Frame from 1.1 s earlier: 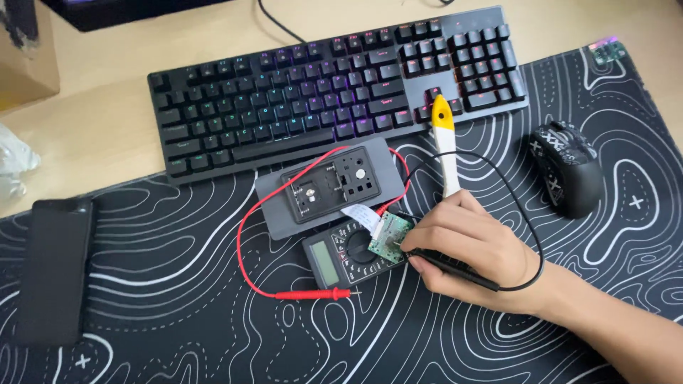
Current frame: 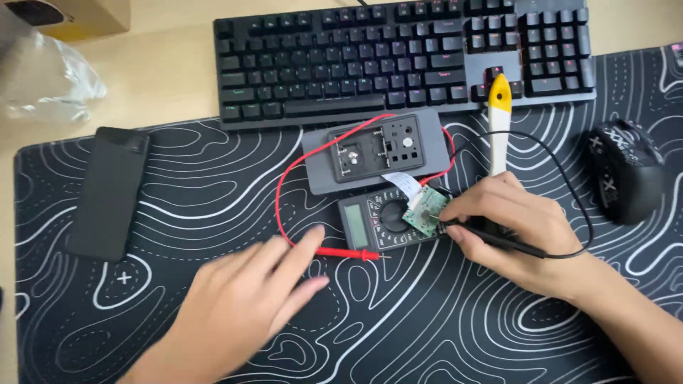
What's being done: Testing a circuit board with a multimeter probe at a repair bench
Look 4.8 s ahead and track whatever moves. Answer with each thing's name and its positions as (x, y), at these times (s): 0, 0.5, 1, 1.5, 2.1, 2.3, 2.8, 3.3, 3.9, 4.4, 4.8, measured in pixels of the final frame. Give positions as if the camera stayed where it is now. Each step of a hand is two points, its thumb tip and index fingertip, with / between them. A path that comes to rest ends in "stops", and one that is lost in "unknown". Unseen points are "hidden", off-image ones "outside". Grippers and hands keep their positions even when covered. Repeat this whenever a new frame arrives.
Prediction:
red multimeter probe: (346, 253) (355, 259) (415, 198) (470, 190) (415, 197) (405, 217) (398, 242) hidden hidden hidden hidden
left hand: (321, 283)/(312, 246) (335, 257)/(349, 247) (423, 208)/(433, 157) (459, 217)/(504, 203) (434, 213)/(439, 198) (421, 225)/(430, 206) (423, 237)/(420, 224) (422, 240)/(415, 228) (422, 231)/(422, 219) (426, 234)/(420, 222) (425, 231)/(417, 223)
right hand: (451, 233)/(443, 221) (453, 237)/(443, 225) (454, 237)/(443, 223) (459, 240)/(458, 226) (451, 238)/(441, 225) (450, 238)/(440, 223) (450, 237)/(440, 221) (448, 240)/(439, 222) (451, 233)/(443, 217) (448, 234)/(437, 215) (452, 233)/(448, 215)

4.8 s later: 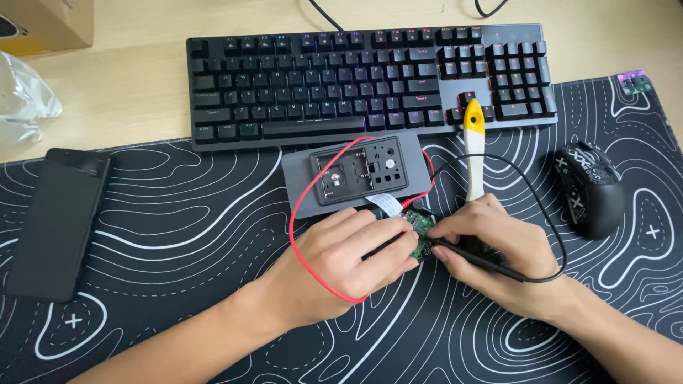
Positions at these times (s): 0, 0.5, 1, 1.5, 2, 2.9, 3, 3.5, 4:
black multimeter probe: (477, 259) (475, 239) (478, 238) (479, 239) (477, 237) (477, 237) (476, 237) (476, 236) (481, 233)
left hand: (413, 253)/(404, 244) (413, 252)/(407, 244) (413, 251)/(406, 243) (419, 268)/(405, 245) (417, 264)/(399, 250) (390, 244)/(406, 241) (401, 246)/(404, 240) (408, 251)/(399, 242) (405, 246)/(394, 249)
right hand: (438, 253)/(433, 235) (447, 245)/(434, 226) (448, 243)/(440, 226) (447, 244)/(438, 226) (446, 244)/(436, 225) (446, 244)/(434, 224) (446, 243)/(434, 223) (445, 243)/(434, 223) (449, 240)/(439, 221)

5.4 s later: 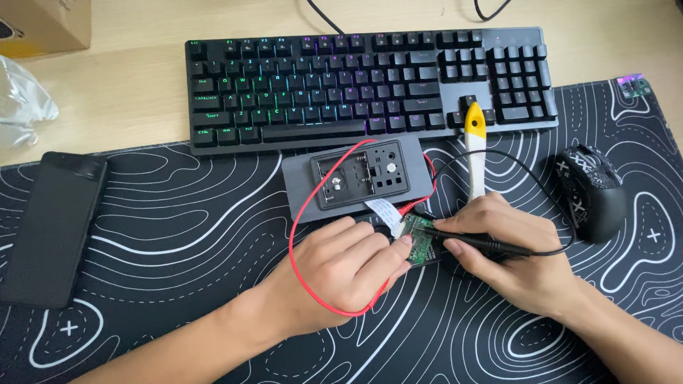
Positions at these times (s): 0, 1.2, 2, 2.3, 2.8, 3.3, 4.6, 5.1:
black multimeter probe: (479, 241) (486, 243) (487, 249) (489, 255) (471, 271) (481, 252) (483, 249) (480, 242)
left hand: (408, 257)/(402, 242) (407, 253)/(401, 245) (397, 248)/(402, 246) (407, 257)/(410, 257) (410, 265)/(407, 257) (404, 257)/(408, 252) (401, 260)/(408, 245) (403, 260)/(411, 246)
right hand: (447, 245)/(438, 228) (451, 244)/(442, 225) (452, 248)/(444, 233) (453, 250)/(442, 231) (414, 273)/(423, 232) (419, 255)/(434, 213) (448, 244)/(445, 213) (458, 250)/(450, 231)

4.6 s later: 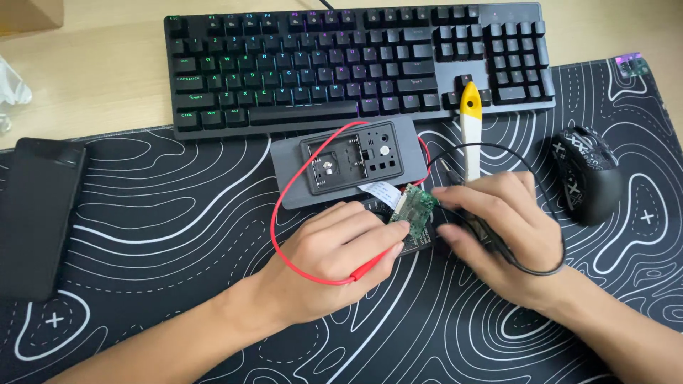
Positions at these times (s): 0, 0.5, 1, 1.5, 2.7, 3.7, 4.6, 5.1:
right hand: (445, 228)/(442, 196) (455, 234)/(447, 214) (458, 226)/(450, 209) (457, 229)/(448, 212) (457, 231)/(448, 216) stops

